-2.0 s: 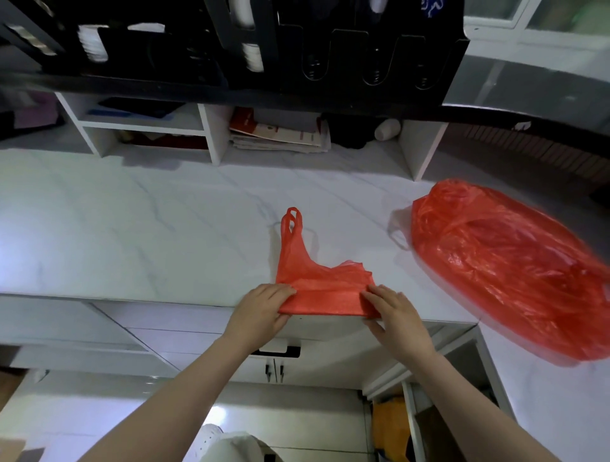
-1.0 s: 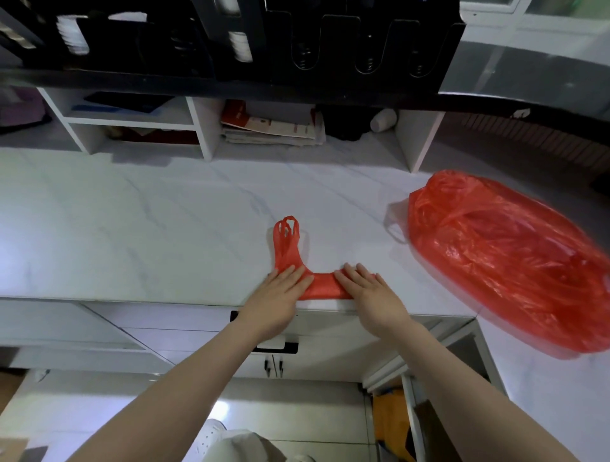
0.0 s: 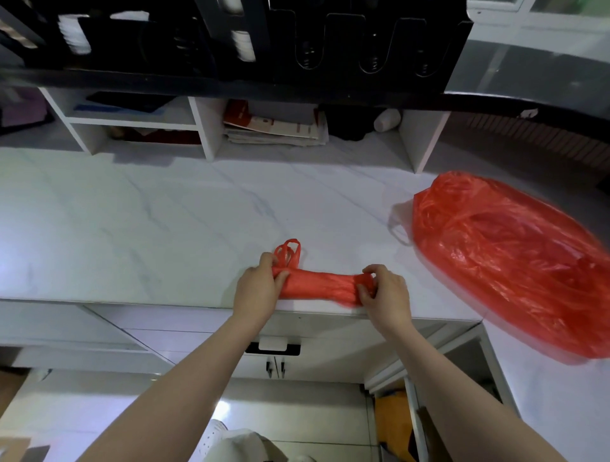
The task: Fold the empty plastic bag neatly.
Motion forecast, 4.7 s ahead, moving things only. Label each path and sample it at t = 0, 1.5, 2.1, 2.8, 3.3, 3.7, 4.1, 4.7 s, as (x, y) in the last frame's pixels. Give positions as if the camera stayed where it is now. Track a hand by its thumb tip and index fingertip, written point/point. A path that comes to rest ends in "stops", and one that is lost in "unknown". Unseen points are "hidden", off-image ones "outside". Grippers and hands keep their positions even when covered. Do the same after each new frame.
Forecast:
folded red plastic bag: (322, 285) (316, 271) (285, 239) (251, 189) (281, 206) stops
large red plastic bag: (515, 262) (515, 262) (515, 262) (515, 262) (515, 262) (515, 262) (501, 266) (534, 276)
left hand: (285, 269)/(274, 262) (272, 269)/(281, 253) (271, 253)/(268, 227) (267, 199)/(274, 171) (396, 226)/(404, 200) (439, 256)/(438, 227) (445, 247)/(442, 245) (425, 234)/(443, 228)
right hand: (362, 285)/(364, 271) (344, 272)/(355, 253) (294, 267)/(291, 236) (300, 209)/(295, 188) (485, 291)/(488, 263) (538, 318)/(545, 282) (556, 310)/(567, 293) (511, 261)/(503, 260)

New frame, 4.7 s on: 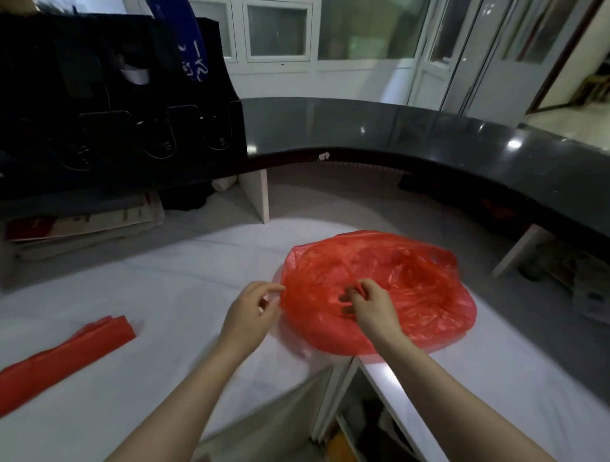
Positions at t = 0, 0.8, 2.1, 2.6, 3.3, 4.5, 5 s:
large red plastic bag: (376, 291) (408, 313) (312, 272) (304, 262) (322, 275) (325, 299) (321, 313)
left hand: (275, 300)/(286, 288) (347, 318)/(348, 316) (186, 301)/(190, 294) (173, 307)/(186, 285) (193, 326)/(204, 301) (309, 250)/(317, 211) (296, 270)/(292, 228)
right hand: (351, 292)/(344, 295) (462, 349)/(421, 344) (479, 324)/(442, 314) (469, 335)/(471, 322) (374, 332)/(364, 328) (342, 193)/(340, 205) (360, 240)/(364, 231)

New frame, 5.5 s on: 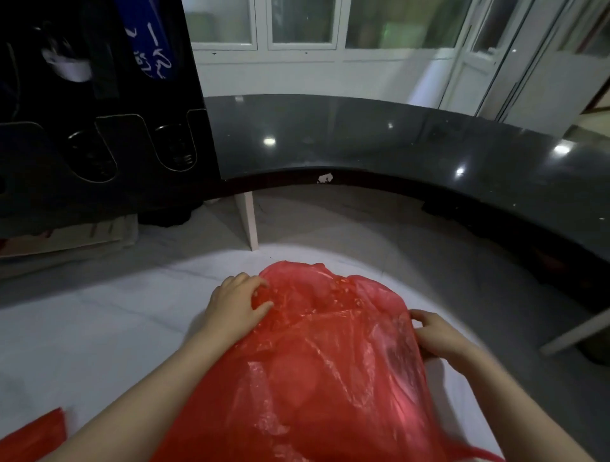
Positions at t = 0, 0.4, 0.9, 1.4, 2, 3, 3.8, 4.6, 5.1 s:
large red plastic bag: (310, 371) (294, 367) (300, 369) (289, 375) (272, 367) (259, 365) (259, 365) (278, 359) (260, 358)
left hand: (275, 298)/(271, 284) (235, 273)/(237, 276) (220, 296)/(204, 291) (209, 287)/(205, 287) (230, 283)/(228, 276) (170, 293)/(163, 295) (173, 276)/(170, 274) (122, 376)/(126, 387) (121, 429)/(106, 439)
right hand: (399, 334)/(395, 325) (433, 304)/(434, 311) (457, 284)/(457, 279) (452, 294)/(456, 293) (248, 296)/(250, 275) (331, 285)/(337, 286) (281, 297)/(287, 274) (192, 250)/(200, 240) (201, 252)/(204, 251)

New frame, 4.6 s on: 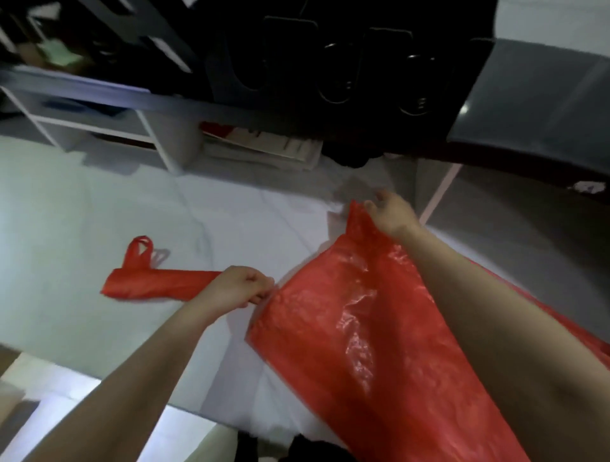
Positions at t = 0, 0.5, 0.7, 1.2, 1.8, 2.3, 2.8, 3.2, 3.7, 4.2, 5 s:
large red plastic bag: (400, 352) (382, 338) (372, 336) (367, 335) (376, 351) (382, 353) (372, 333) (381, 354) (374, 360) (378, 351) (367, 322)
left hand: (273, 279)/(272, 288) (258, 317)/(248, 317) (241, 315)/(228, 315) (236, 304)/(229, 312) (246, 288)/(251, 272) (344, 300)/(349, 264) (337, 292)/(336, 251) (294, 324)/(304, 283) (241, 350)/(269, 315) (247, 296)/(252, 291) (241, 314)/(240, 321)
right hand: (365, 200)/(373, 193) (369, 206)/(370, 206) (382, 204)/(383, 200) (358, 209)/(372, 182) (368, 257)/(391, 224) (458, 324)/(485, 302) (408, 323)/(436, 295) (425, 375)/(447, 349) outside outside outside

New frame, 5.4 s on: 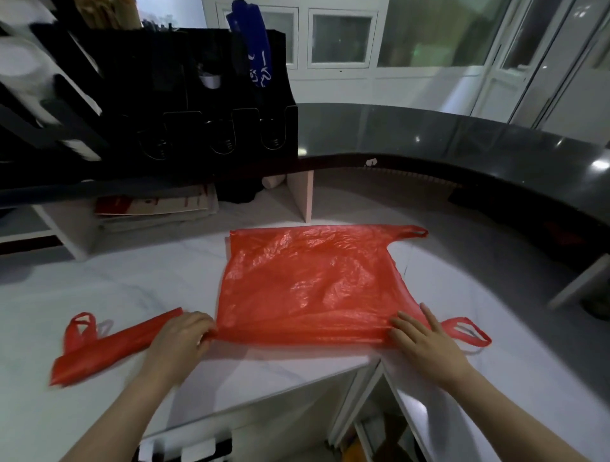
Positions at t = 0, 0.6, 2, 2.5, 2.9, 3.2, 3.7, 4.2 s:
large red plastic bag: (310, 286) (313, 297) (326, 302) (321, 301) (329, 305) (327, 305) (308, 301) (291, 293)
left hand: (199, 353)/(213, 338) (228, 354)/(247, 325) (284, 347)/(270, 306) (289, 330)/(274, 302) (252, 331)/(235, 306) (261, 362)/(254, 318) (230, 309)/(233, 315) (199, 276)/(206, 280)
right hand: (403, 347)/(396, 334) (424, 379)/(409, 350) (493, 387)/(502, 376) (342, 350)/(346, 311) (359, 388)/(358, 328) (389, 391)/(383, 372) (413, 352)/(418, 335) (376, 331)/(395, 312)

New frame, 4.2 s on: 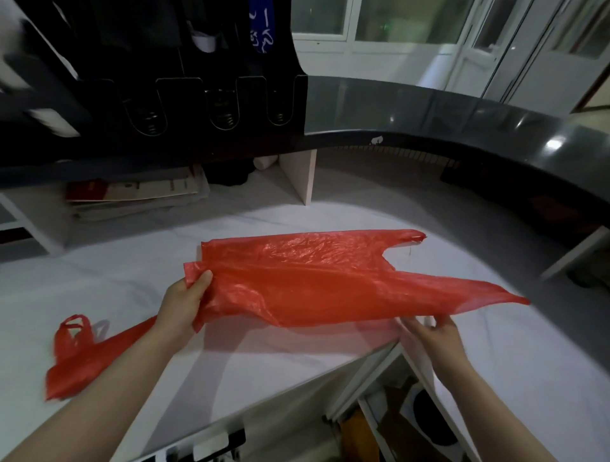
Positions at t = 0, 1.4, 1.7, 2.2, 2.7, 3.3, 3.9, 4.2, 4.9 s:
large red plastic bag: (310, 281) (326, 274) (323, 261) (330, 263) (331, 274) (332, 273) (339, 269) (334, 270) (334, 273)
left hand: (209, 268)/(216, 272) (238, 293)/(237, 298) (216, 282)/(218, 286) (239, 299)/(245, 301) (236, 291)/(240, 303) (242, 290)/(233, 293) (248, 301)/(243, 292) (245, 307)/(249, 297) (299, 276)/(280, 252)
right hand: (399, 314)/(414, 293) (408, 263)/(413, 272) (413, 251)/(415, 255) (415, 256)/(421, 268) (404, 259)/(410, 264) (409, 253)/(411, 258) (419, 259)/(415, 261) (414, 257)/(412, 260) (419, 260)/(414, 258)

